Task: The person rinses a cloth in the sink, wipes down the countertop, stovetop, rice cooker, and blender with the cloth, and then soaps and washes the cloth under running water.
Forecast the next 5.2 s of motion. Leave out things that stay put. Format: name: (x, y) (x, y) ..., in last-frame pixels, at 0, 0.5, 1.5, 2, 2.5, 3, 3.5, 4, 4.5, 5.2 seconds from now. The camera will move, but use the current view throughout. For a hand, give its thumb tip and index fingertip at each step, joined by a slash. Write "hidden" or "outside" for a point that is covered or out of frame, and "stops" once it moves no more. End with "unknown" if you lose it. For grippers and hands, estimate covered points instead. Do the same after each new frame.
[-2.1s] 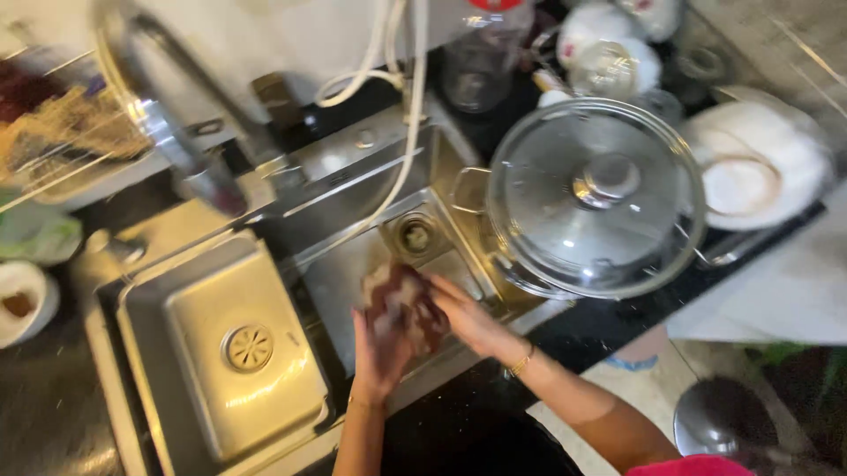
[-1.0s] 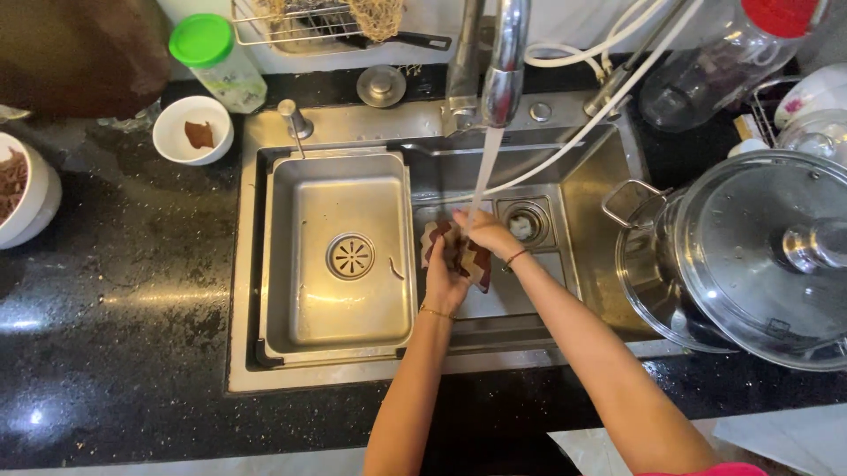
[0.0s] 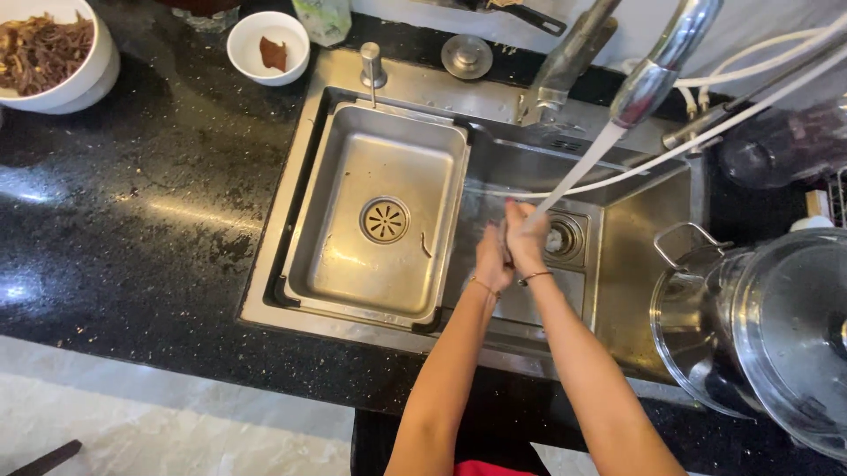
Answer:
brown and beige zigzag cloth: (507, 241) (492, 243) (499, 235) (513, 245) (512, 227) (425, 189) (384, 153) (382, 141) (382, 150) (443, 205)
left hand: (490, 225)/(512, 222) (480, 220)/(500, 226) (480, 221)/(495, 216) (506, 233)/(511, 217) (505, 214)/(491, 207) (416, 192)/(418, 179) (370, 146)/(382, 137) (358, 133)/(379, 123) (357, 141)/(374, 129) (409, 180)/(427, 169)
right hand: (508, 202)/(510, 221) (477, 246)/(486, 251) (486, 254)/(497, 270) (521, 198)/(522, 218) (569, 115)/(557, 118) (442, 129)/(442, 123) (346, 13)/(367, 28) (330, 23)/(349, 29) (344, 22)/(359, 29) (476, 174)/(456, 175)

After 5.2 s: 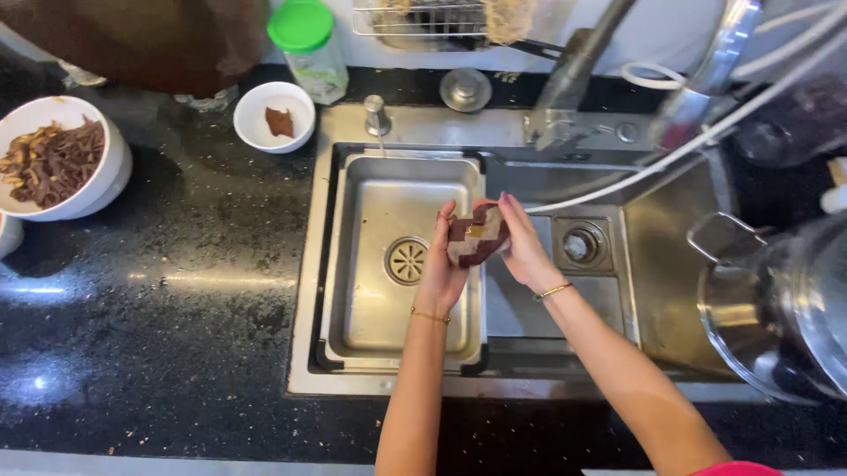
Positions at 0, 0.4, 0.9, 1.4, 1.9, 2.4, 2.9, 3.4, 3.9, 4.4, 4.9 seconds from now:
brown and beige zigzag cloth: (476, 234) (520, 263) (550, 278) (568, 277) (539, 282) (543, 263) (569, 272) (539, 283) (551, 278) (544, 295) (560, 270)
left hand: (438, 215)/(454, 200) (500, 224)/(506, 207) (533, 252)/(555, 242) (555, 266)/(580, 262) (526, 260)/(546, 251) (520, 246)/(533, 230) (552, 267)/(574, 255) (534, 257)/(551, 254) (530, 253)/(560, 250) (539, 259)/(552, 268) (540, 256)/(549, 269)
right hand: (506, 199)/(484, 202) (503, 298)/(526, 306) (549, 261)/(563, 272) (562, 226)/(577, 250) (536, 253)/(542, 270) (531, 297)/(543, 309) (572, 227)/(577, 246) (545, 254)/(550, 274) (554, 263)/(562, 276) (548, 263)/(560, 287) (573, 221)/(567, 242)

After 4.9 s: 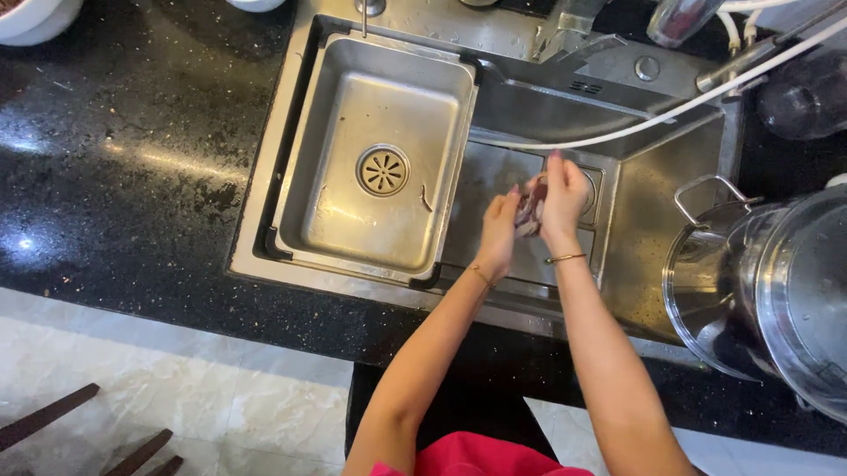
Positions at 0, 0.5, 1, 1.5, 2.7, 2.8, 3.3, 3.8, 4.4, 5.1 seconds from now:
brown and beige zigzag cloth: (531, 206) (512, 208) (516, 221) (538, 196) (520, 205) (504, 193) (385, 111) (390, 77) (386, 68) (396, 93)
left hand: (514, 190)/(521, 205) (502, 185)/(513, 188) (503, 183)/(531, 212) (531, 185)/(531, 182) (501, 185)/(512, 175) (488, 181)/(510, 166) (360, 102)/(383, 90) (365, 68)/(385, 58) (360, 65)/(379, 49) (370, 84)/(389, 70)
right hand: (556, 154)/(544, 176) (485, 234)/(486, 233) (514, 185)/(528, 203) (552, 146)/(550, 184) (527, 182)/(525, 164) (512, 162)/(516, 144) outside/(389, 7) outside outside (424, 31)/(418, 44)

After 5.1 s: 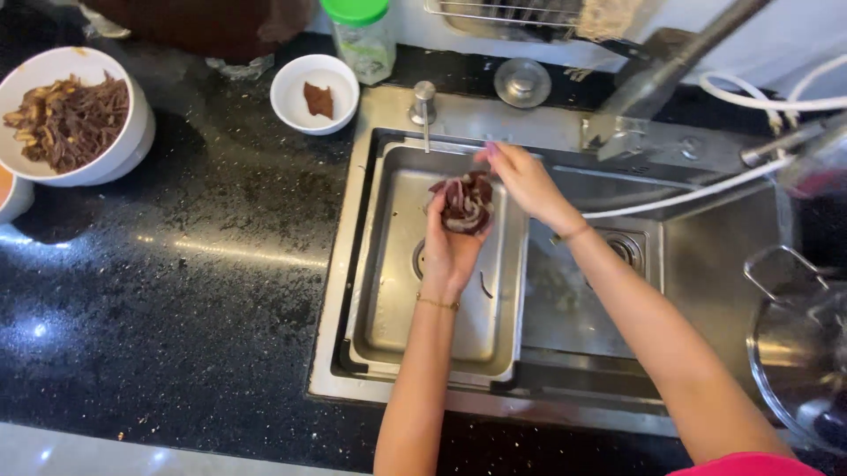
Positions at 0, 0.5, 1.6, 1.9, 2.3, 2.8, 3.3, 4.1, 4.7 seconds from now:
brown and beige zigzag cloth: (464, 202) (582, 248) (584, 239) (586, 238) (595, 241) (594, 243) (578, 261) (582, 267) (585, 246)
left hand: (441, 197)/(456, 182) (560, 234)/(578, 225) (566, 230)/(572, 218) (568, 228)/(573, 217) (575, 228)/(589, 217) (561, 221)/(583, 212) (556, 224)/(577, 227) (567, 217)/(584, 235) (555, 226)/(591, 231)
right hand: (490, 150)/(481, 157) (691, 171)/(696, 168) (681, 163)/(681, 155) (687, 165)/(682, 157) (617, 212)/(617, 209) (621, 213)/(616, 215) (578, 221)/(580, 228) (583, 223)/(584, 237) (595, 234)/(599, 226)

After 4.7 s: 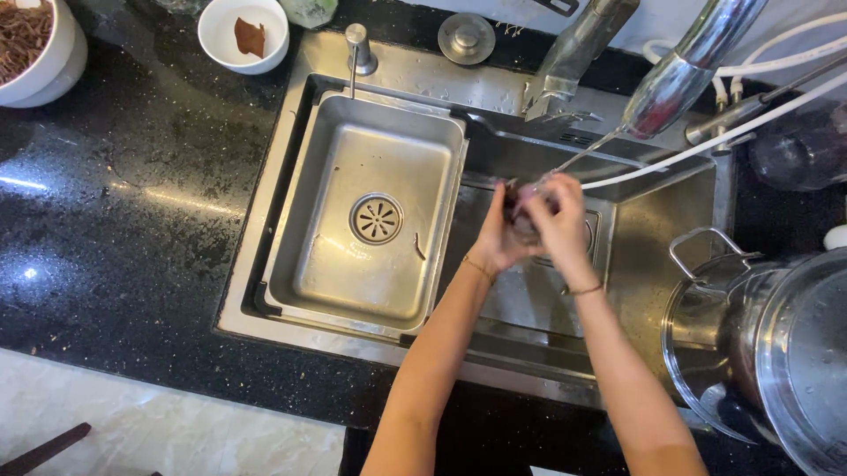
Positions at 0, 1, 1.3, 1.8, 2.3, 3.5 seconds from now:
brown and beige zigzag cloth: (524, 212) (512, 209) (520, 207) (516, 200) (509, 214) (504, 211)
left hand: (499, 191)/(534, 199) (491, 172)/(512, 182) (507, 178)/(531, 188) (500, 184)/(518, 186) (504, 190)/(519, 197) (487, 185)/(507, 188)
right hand: (531, 197)/(537, 191) (498, 205)/(504, 208) (529, 162)/(539, 190) (512, 218)/(521, 219) (519, 168)/(527, 192) (513, 201)/(514, 203)

